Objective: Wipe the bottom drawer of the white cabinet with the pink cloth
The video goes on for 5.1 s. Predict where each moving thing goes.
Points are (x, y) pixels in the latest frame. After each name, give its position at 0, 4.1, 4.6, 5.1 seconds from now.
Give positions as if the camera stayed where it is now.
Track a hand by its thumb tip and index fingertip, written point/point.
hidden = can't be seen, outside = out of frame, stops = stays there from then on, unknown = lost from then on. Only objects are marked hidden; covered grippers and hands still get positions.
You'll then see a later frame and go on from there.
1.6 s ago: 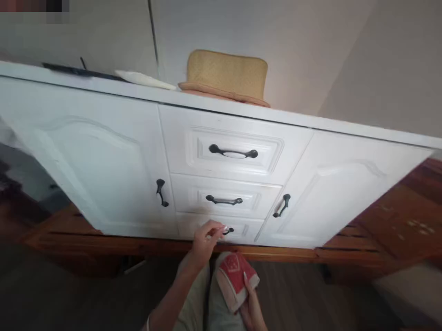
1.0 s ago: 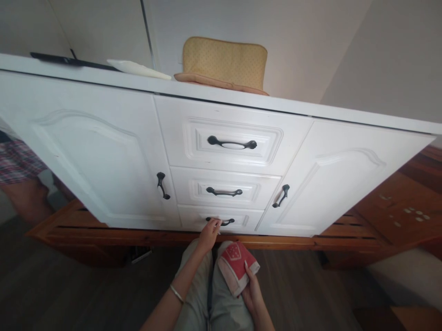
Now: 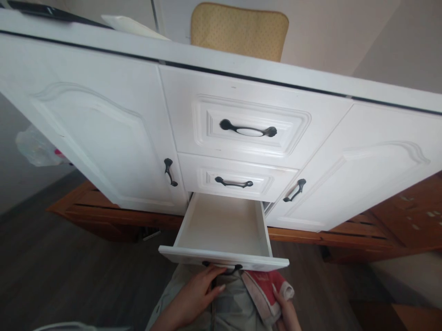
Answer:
pink cloth: (266, 291) (184, 250) (220, 256) (226, 236)
left hand: (224, 288)/(229, 270) (208, 272)/(224, 284) (207, 276)/(223, 284) (210, 277)/(223, 284)
right hand: (274, 288)/(273, 283) (195, 248)/(185, 248) (234, 255)/(231, 260) (234, 235)/(229, 236)

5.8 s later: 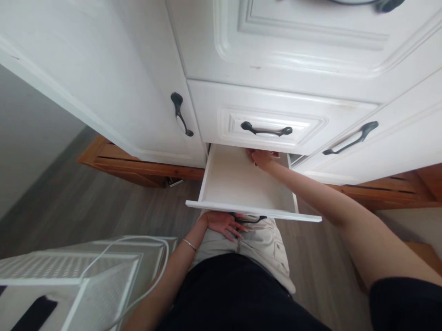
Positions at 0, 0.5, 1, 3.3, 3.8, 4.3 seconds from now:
pink cloth: (262, 192) (272, 195) (269, 203) hidden (314, 202) (258, 150)
white drawer with black handle: (251, 212) (251, 212) (251, 212) (251, 169) stops
left hand: (231, 215)/(245, 223) (233, 217)/(244, 228) (236, 218)/(245, 226) (245, 165)/(245, 169) (239, 180)/(237, 180) (235, 195)/(232, 184)

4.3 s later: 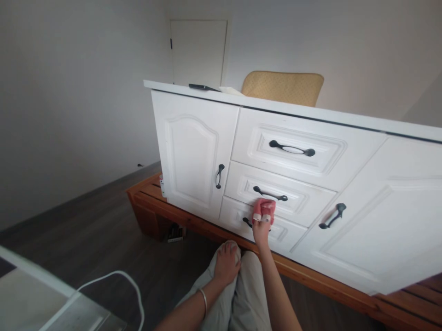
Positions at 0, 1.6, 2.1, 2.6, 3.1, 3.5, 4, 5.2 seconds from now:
pink cloth: (264, 211) (281, 247) (247, 276) (248, 274) (248, 274) (253, 277) (248, 272) (250, 278)
left hand: (238, 262)/(236, 247) (238, 259)/(236, 247) (234, 255)/(235, 246) (232, 256)/(235, 246) (232, 258)/(233, 246) (251, 235)/(253, 228) (276, 197)/(275, 199) (258, 238)/(261, 233)
right hand: (252, 214)/(257, 204) (281, 249)/(284, 241) (253, 279)/(255, 271) (252, 283)/(256, 274) (253, 285)/(256, 275) (253, 284)/(255, 271) stops

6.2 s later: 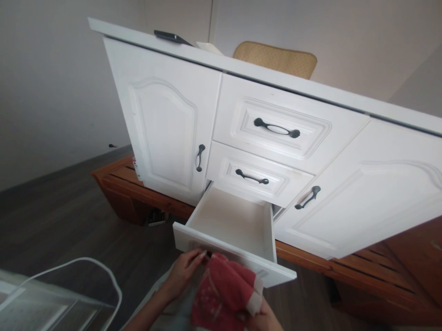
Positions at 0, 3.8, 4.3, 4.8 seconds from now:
white drawer with black handle: (229, 257) (228, 256) (235, 218) (239, 209)
left hand: (205, 254)/(209, 265) (221, 253)/(224, 256) (233, 215)/(231, 219) (234, 205)/(232, 213)

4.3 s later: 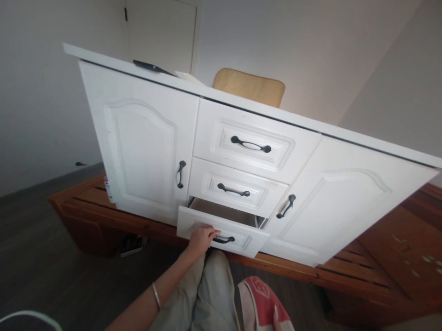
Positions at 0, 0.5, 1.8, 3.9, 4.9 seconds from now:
pink cloth: hidden (267, 308) (197, 227) (197, 276) hidden
white drawer with black handle: (220, 234) (224, 224) (223, 223) (223, 223) (221, 230)
left hand: (218, 231)/(216, 237) (219, 220)/(217, 229) (203, 263)/(205, 267) (198, 224)/(200, 232) (217, 237)/(219, 235)

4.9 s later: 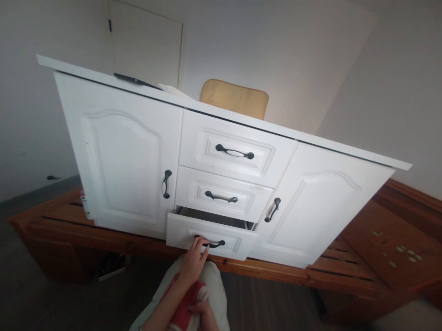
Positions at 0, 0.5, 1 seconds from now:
white drawer with black handle: (209, 239) (201, 278) (198, 290)
left hand: (205, 247)/(208, 244) (195, 291)/(200, 290) (180, 314)/(185, 309)

